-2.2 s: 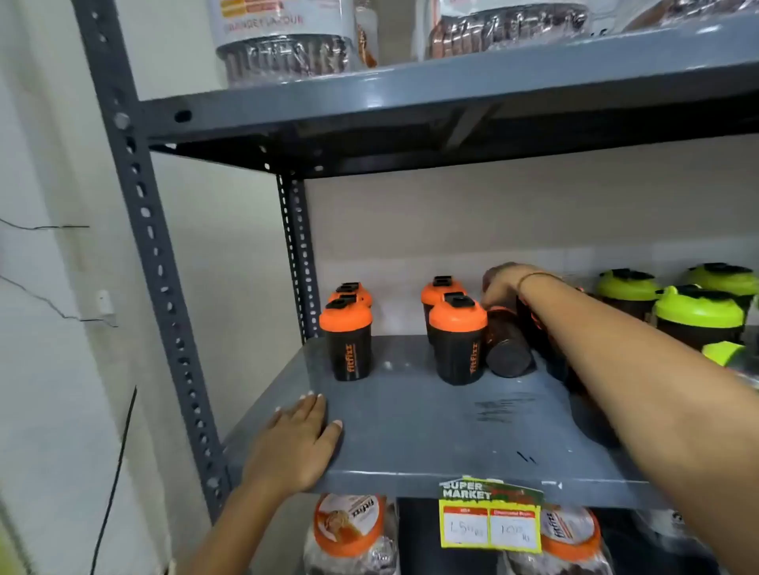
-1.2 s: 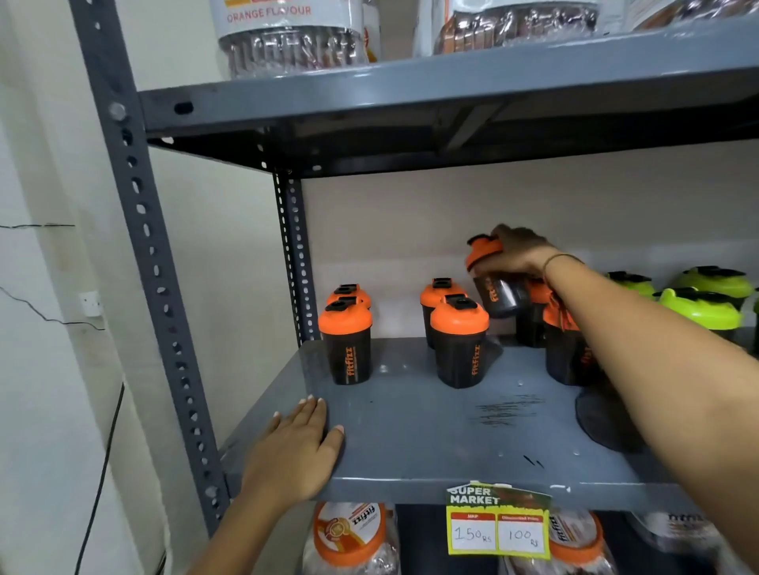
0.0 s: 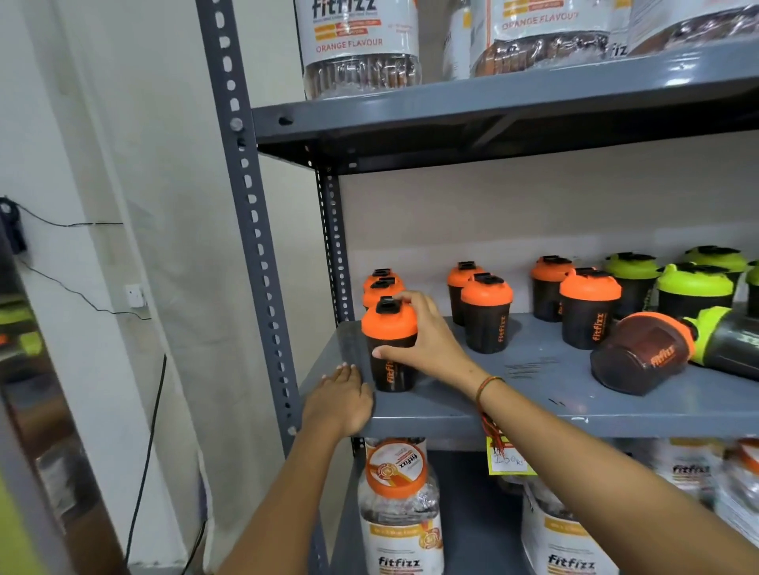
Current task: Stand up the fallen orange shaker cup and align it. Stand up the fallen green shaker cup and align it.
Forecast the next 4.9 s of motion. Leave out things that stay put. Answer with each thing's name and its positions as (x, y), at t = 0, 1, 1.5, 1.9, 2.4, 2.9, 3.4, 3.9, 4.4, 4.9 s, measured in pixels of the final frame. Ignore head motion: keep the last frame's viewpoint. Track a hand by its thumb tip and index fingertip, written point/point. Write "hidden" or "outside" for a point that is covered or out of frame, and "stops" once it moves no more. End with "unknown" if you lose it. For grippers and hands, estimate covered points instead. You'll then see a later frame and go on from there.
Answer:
black shaker cup with orange lid: (640, 353) (605, 360) (587, 349) (512, 332) (484, 341) stops
black shaker cup with green lid: (726, 341) (726, 341) (726, 341) (726, 341) (726, 341) (726, 341) (729, 352) (724, 348) (747, 334) outside
left hand: (366, 379)/(354, 362) (367, 376)/(362, 373) (367, 375)/(361, 372) (367, 376)/(359, 373) (365, 375)/(359, 375) (352, 351)/(332, 324) (624, 360)/(592, 328) (617, 377)/(582, 357) (618, 377)/(589, 366) (618, 377)/(590, 366)
right hand: (373, 354)/(393, 299) (586, 326)/(623, 316) (561, 323)/(601, 301) (484, 331)/(508, 286) (463, 365)/(481, 305) (573, 318)/(592, 282) (712, 317)/(720, 281) (702, 343)/(710, 307) (740, 319)/outside outside

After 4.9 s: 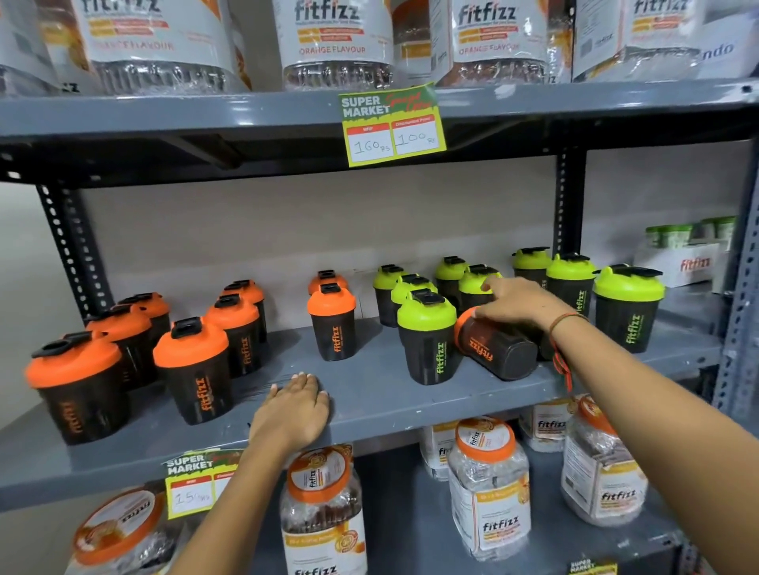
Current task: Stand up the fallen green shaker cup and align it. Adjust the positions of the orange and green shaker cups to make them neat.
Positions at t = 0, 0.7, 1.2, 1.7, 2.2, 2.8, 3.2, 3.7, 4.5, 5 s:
black shaker cup with orange lid: (495, 344) (499, 303) (371, 274) (330, 352) stops
black shaker cup with green lid and loop: (548, 339) (548, 339) (548, 339) (548, 339) (548, 339) (548, 339) (540, 326) (544, 295) (523, 327) (519, 326)
left hand: (323, 390)/(317, 379) (311, 393)/(308, 390) (301, 397)/(296, 402) (302, 398)/(298, 384) (303, 397)/(296, 379) (303, 390)/(295, 377) (299, 390)/(292, 371) (296, 390)/(290, 372) (278, 360)/(249, 333) (459, 374)/(395, 334)
right hand: (473, 311)/(488, 294) (465, 296)/(503, 276) (347, 279)/(387, 219) (313, 365)/(334, 302) (327, 359)/(352, 296) (514, 282)/(536, 271) (510, 320)/(548, 307) (517, 298)/(553, 272) (515, 332)/(547, 281) (519, 355)/(514, 311)

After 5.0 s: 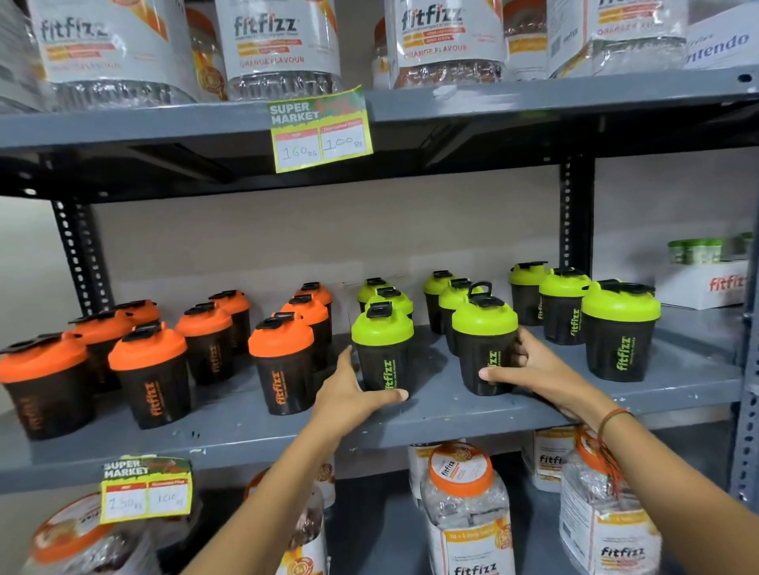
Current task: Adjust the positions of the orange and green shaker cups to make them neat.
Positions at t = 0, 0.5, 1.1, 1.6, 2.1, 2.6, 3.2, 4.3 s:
black shaker cup with green lid: (383, 350) (394, 354) stops
left hand: (409, 394)/(356, 348) (422, 381)/(388, 360) (387, 342)/(358, 330) (381, 336)/(381, 330) (363, 345)/(365, 341) (374, 331)/(375, 321) (188, 397)/(143, 366) (177, 409)/(171, 387)
right hand: (481, 377)/(488, 328) (484, 379)/(490, 330) (510, 327)/(504, 314) (488, 313)/(488, 293) (469, 319)/(463, 294) (485, 289)/(494, 258) (288, 352)/(320, 291) (257, 412)/(283, 350)

